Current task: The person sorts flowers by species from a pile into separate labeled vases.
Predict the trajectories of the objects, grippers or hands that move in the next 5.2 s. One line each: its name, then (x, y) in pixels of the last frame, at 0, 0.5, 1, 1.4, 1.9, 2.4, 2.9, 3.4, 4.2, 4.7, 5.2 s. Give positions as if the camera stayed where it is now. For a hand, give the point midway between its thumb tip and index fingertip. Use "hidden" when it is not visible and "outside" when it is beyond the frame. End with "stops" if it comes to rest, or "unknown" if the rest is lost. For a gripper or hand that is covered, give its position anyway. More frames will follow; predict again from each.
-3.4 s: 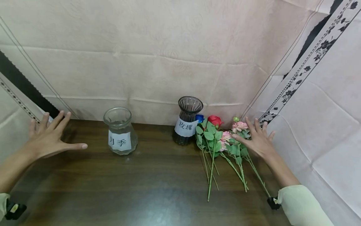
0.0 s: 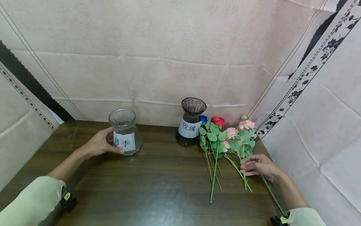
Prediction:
pink flower stem with two blooms and a bud: (242, 143) (242, 136) (242, 130) (243, 126) (242, 122) (238, 118) (234, 115) (226, 114) (205, 109) (196, 107) (182, 104)
right hand: (240, 166) (236, 159) (232, 151) (224, 144) (218, 137) (209, 130) (201, 123) (193, 119) (172, 112) (162, 108) (150, 109)

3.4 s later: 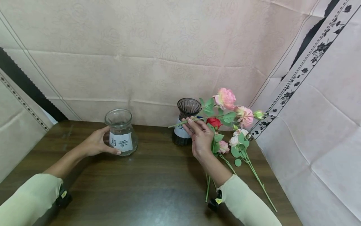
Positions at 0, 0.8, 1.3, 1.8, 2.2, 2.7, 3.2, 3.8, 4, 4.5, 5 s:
pink flower stem with two blooms and a bud: (221, 114) (201, 109) (192, 107) (178, 104) (167, 103) (150, 101) (131, 98) (131, 110) (119, 105) stops
right hand: (189, 119) (169, 113) (159, 108) (147, 109) (138, 111) (129, 115) (125, 118) (131, 124) (135, 127) (149, 136) (161, 142)

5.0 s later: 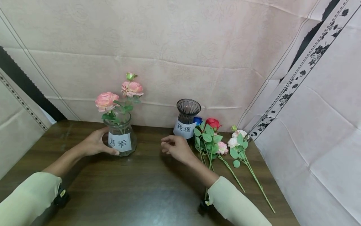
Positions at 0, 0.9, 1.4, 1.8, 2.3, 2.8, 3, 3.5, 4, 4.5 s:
pink flower stem with two blooms and a bud: (221, 150) (221, 150) (221, 150) (221, 150) (221, 150) (221, 150) (221, 150) (220, 150) (221, 147) (225, 141)
right hand: (160, 142) (177, 140) (190, 139) (202, 137) (218, 142) (227, 152) (229, 156) (225, 165) (225, 164) (227, 160)

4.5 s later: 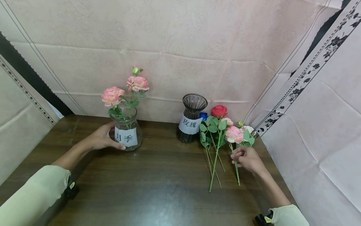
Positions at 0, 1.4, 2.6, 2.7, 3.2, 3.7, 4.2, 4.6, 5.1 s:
pink flower stem with two blooms and a bud: (232, 138) (242, 124) (241, 115) (239, 114) (234, 109) (226, 107) (212, 106) (199, 103) (190, 98)
large red rose with a long stem: (219, 136) (229, 147) stops
right hand: (233, 156) (233, 142) (223, 124) (222, 124) (214, 120) (204, 116) (190, 113) (177, 109) (167, 103)

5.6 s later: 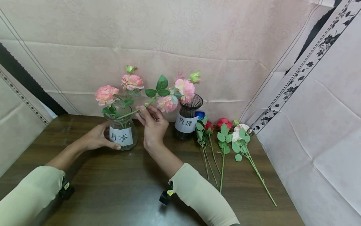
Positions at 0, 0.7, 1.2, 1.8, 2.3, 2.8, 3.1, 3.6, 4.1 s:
pink flower stem with two blooms and a bud: (164, 97) (144, 102) (136, 102) stops
right hand: (141, 106) (129, 113) (137, 126) (152, 128) (158, 129) (175, 125) (189, 123) (205, 128) (221, 131)

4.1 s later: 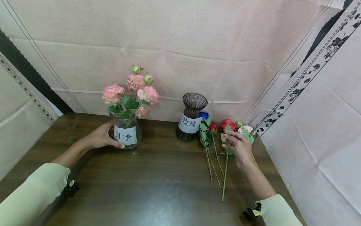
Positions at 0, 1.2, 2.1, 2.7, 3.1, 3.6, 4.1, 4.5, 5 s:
white flower stem with a bud: (250, 137) (250, 137) (245, 151) (237, 143) (234, 138) (234, 133) (233, 130) (233, 127) (231, 124)
right hand: (225, 132) (255, 154) (249, 168) (236, 159) (231, 149) (227, 143) (222, 137) (219, 131) (214, 127)

